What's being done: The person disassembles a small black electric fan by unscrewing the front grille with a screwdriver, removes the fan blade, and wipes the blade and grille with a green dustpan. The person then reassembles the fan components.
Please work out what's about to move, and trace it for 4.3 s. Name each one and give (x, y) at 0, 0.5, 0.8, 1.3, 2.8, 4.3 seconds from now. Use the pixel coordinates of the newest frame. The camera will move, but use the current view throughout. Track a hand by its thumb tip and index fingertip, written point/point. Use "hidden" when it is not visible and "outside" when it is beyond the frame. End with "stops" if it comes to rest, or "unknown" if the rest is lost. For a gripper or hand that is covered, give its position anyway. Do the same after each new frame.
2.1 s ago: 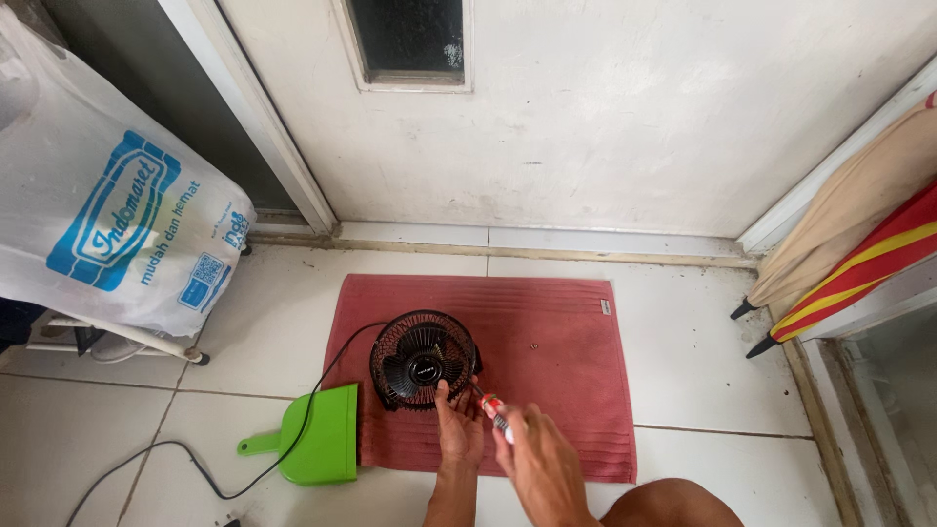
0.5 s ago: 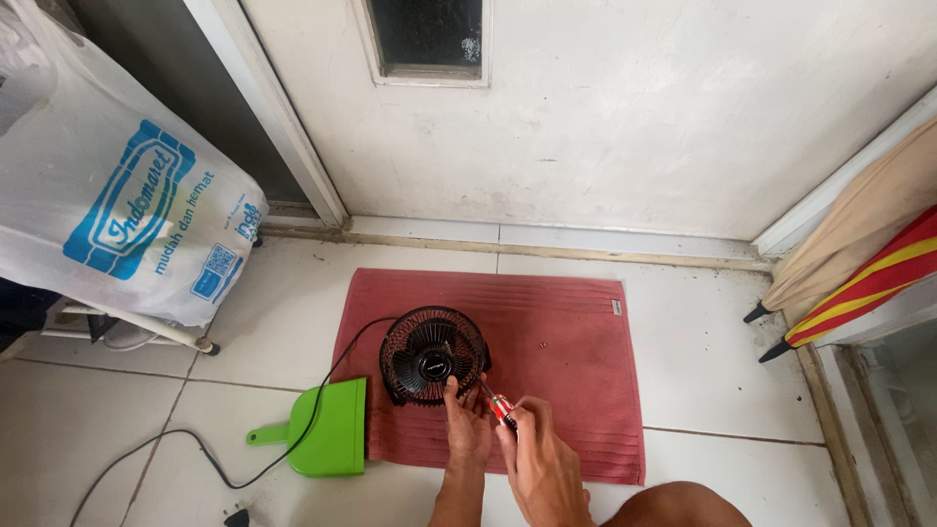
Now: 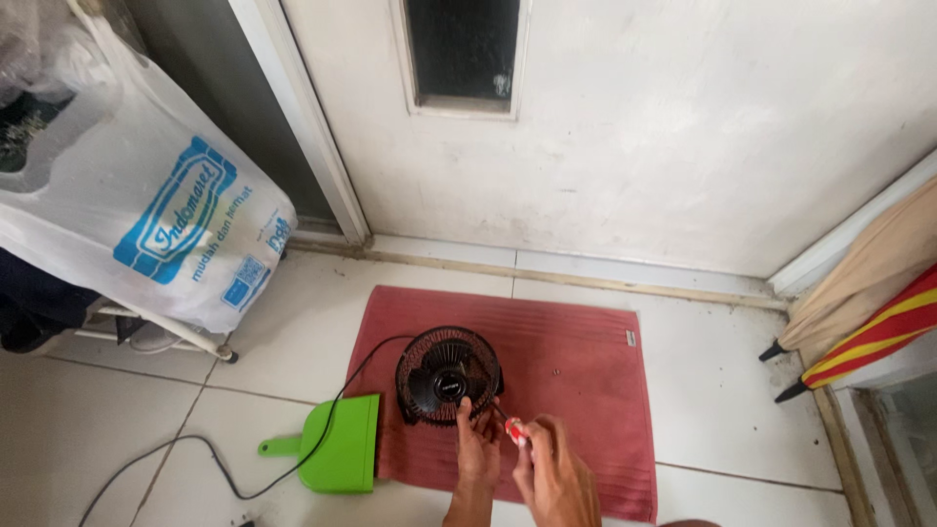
right hand: (524, 455)/(531, 430) (520, 428)/(529, 419) (513, 435)/(532, 413) (524, 445)/(535, 417) (514, 467)/(529, 441) (510, 422)/(520, 408)

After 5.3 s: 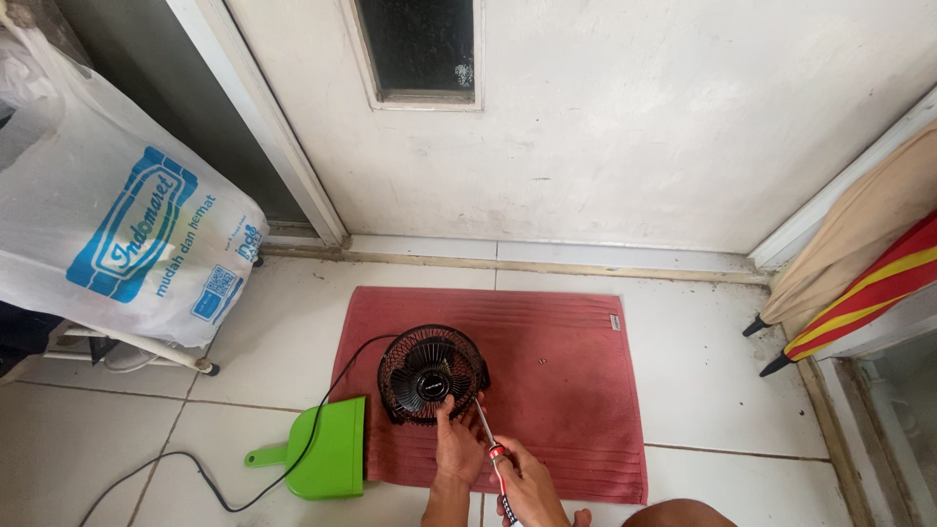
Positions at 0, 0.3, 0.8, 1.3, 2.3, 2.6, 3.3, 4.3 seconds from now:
red and white handled screwdriver: (498, 455) (499, 456) (498, 458) (503, 450) (511, 450) (511, 451) (511, 447) (523, 451)
right hand: (500, 455)/(493, 444) (501, 456)/(496, 444) (503, 456)/(494, 447) (511, 462)/(507, 436) (508, 456)/(505, 436) (508, 456)/(503, 437) (501, 466)/(515, 446) (512, 470)/(530, 454)

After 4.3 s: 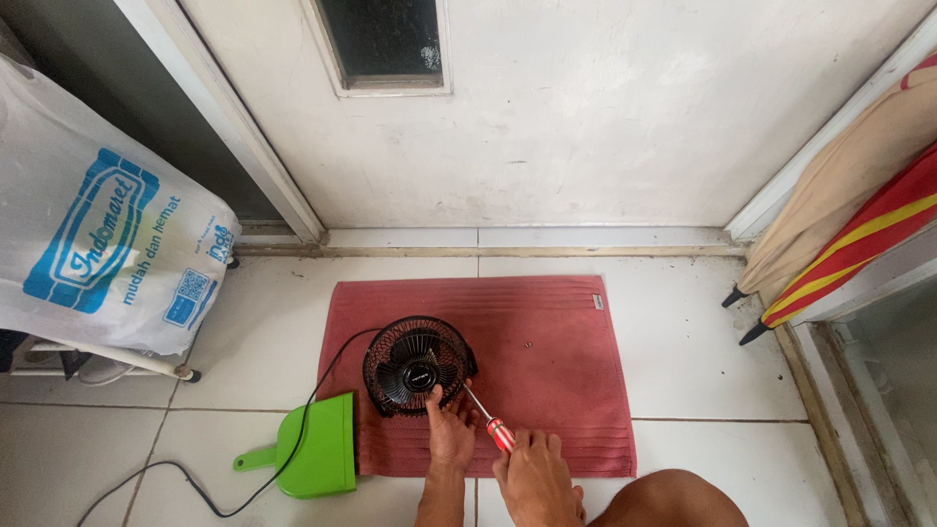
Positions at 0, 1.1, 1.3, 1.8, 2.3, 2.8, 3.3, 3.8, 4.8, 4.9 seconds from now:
red and white handled screwdriver: (499, 433) (493, 401) (488, 440) (488, 440) (488, 440) (488, 440) hidden hidden (475, 424) (464, 425)
left hand: (436, 387)/(458, 383) (438, 386)/(463, 380) (438, 388)/(464, 381) (437, 386)/(467, 378) (422, 389)/(468, 376) (430, 390)/(475, 382) (497, 364)/(517, 358) (500, 350)/(523, 350) (405, 382)/(389, 358) (404, 376)/(393, 365)
right hand: (503, 454)/(520, 437) (494, 410)/(500, 397) (474, 388)/(474, 381) (467, 389)/(471, 379) (470, 392)/(473, 383) (522, 363)/(525, 359) (546, 351)/(543, 345) (537, 360)/(529, 344) (513, 398)/(518, 388) (523, 382)/(522, 370)

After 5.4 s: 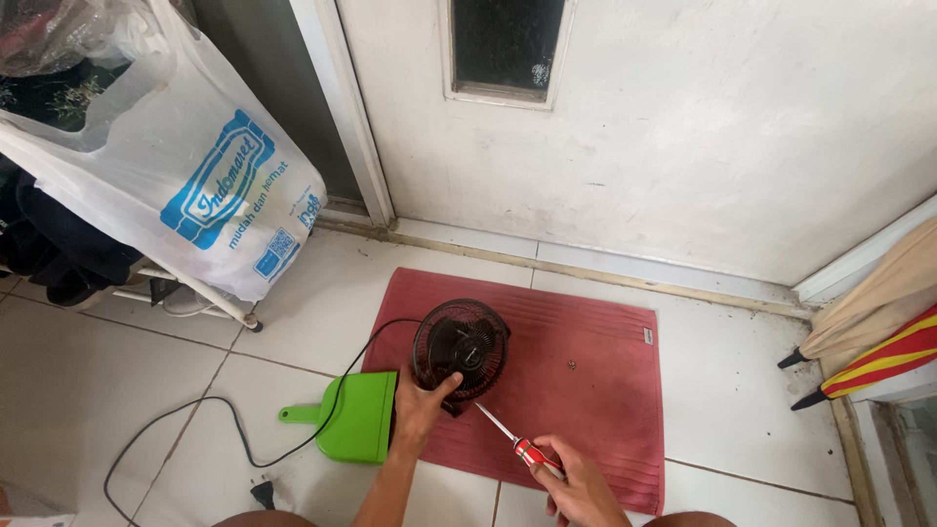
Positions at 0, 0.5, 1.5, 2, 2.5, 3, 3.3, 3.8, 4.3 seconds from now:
red and white handled screwdriver: (527, 451) (521, 441) (525, 430) (525, 429) (525, 427) (524, 415) (523, 413) (530, 430) (532, 428)
left hand: (460, 372)/(428, 356) (474, 374)/(432, 360) stops
right hand: (537, 465)/(535, 450) (525, 455)/(526, 438) (526, 452)/(525, 436) (526, 453)/(523, 438) (527, 451)/(524, 437) (532, 425)/(536, 419) (517, 431)/(529, 441) (522, 442)/(532, 417) (512, 437)/(523, 425)

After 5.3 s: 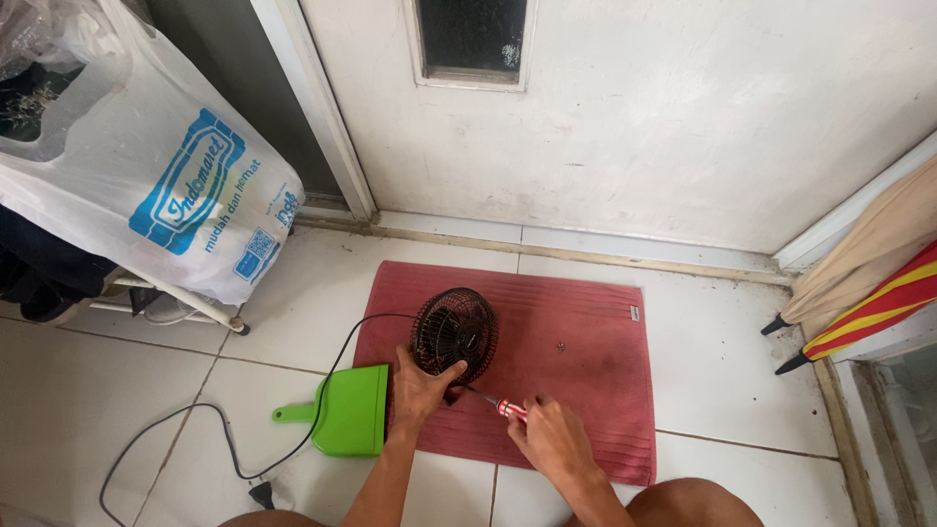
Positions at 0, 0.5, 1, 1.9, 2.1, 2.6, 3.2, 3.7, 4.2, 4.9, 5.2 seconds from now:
red and white handled screwdriver: (508, 410) (511, 407) (511, 405) (512, 398) (510, 398) (508, 391) (509, 387) (505, 391) stops
left hand: (466, 364)/(419, 352) (467, 361)/(419, 349) (462, 366)/(422, 353) (453, 393)/(461, 387) (455, 392)/(464, 389) stops
right hand: (512, 417)/(528, 415) (520, 426)/(529, 402) (520, 417)/(532, 401) (520, 402)/(536, 375) (526, 395)/(533, 383) (521, 393)/(535, 369) (536, 385)/(547, 368) (516, 402)/(532, 364) (524, 400)/(543, 369) (528, 404)/(534, 369) (516, 404)/(531, 362)

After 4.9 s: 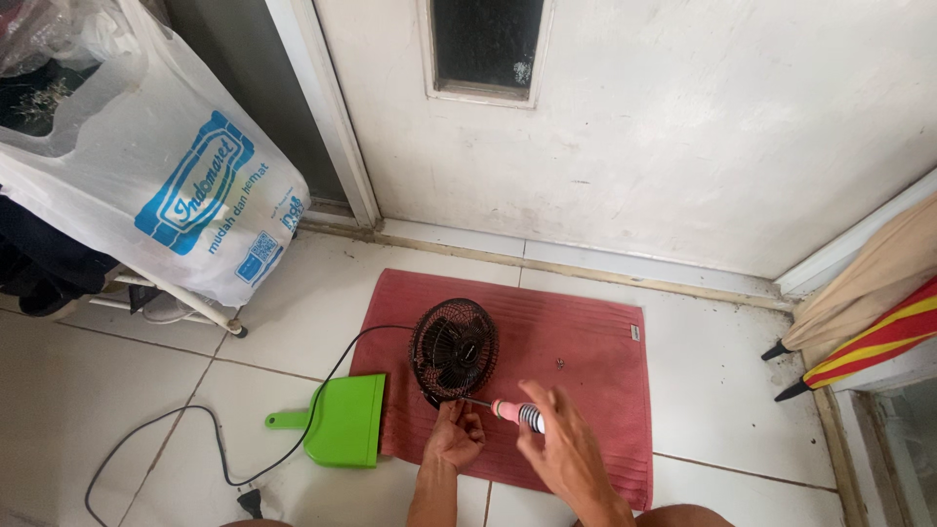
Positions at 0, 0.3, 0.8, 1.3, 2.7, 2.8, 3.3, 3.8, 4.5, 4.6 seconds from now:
red and white handled screwdriver: (505, 410) (502, 406) (505, 403) (504, 402) (503, 407) (506, 413) (510, 418) (515, 423) (577, 440) (581, 434)
left hand: (452, 394)/(461, 398) (453, 395)/(461, 399) (452, 396)/(462, 399) (456, 394)/(462, 400) (453, 395)/(462, 400) (455, 396)/(462, 402) (456, 396)/(463, 401) (457, 396)/(464, 393) (518, 387)/(520, 397) (528, 381)/(527, 387)
right hand: (526, 419)/(534, 383) (515, 419)/(531, 377) (524, 412)/(537, 381) (516, 429)/(531, 382) (514, 422)/(520, 394) (512, 420)/(525, 398) (523, 436)/(526, 402) (520, 437)/(523, 415) (579, 446)/(589, 438) (583, 445)/(594, 440)

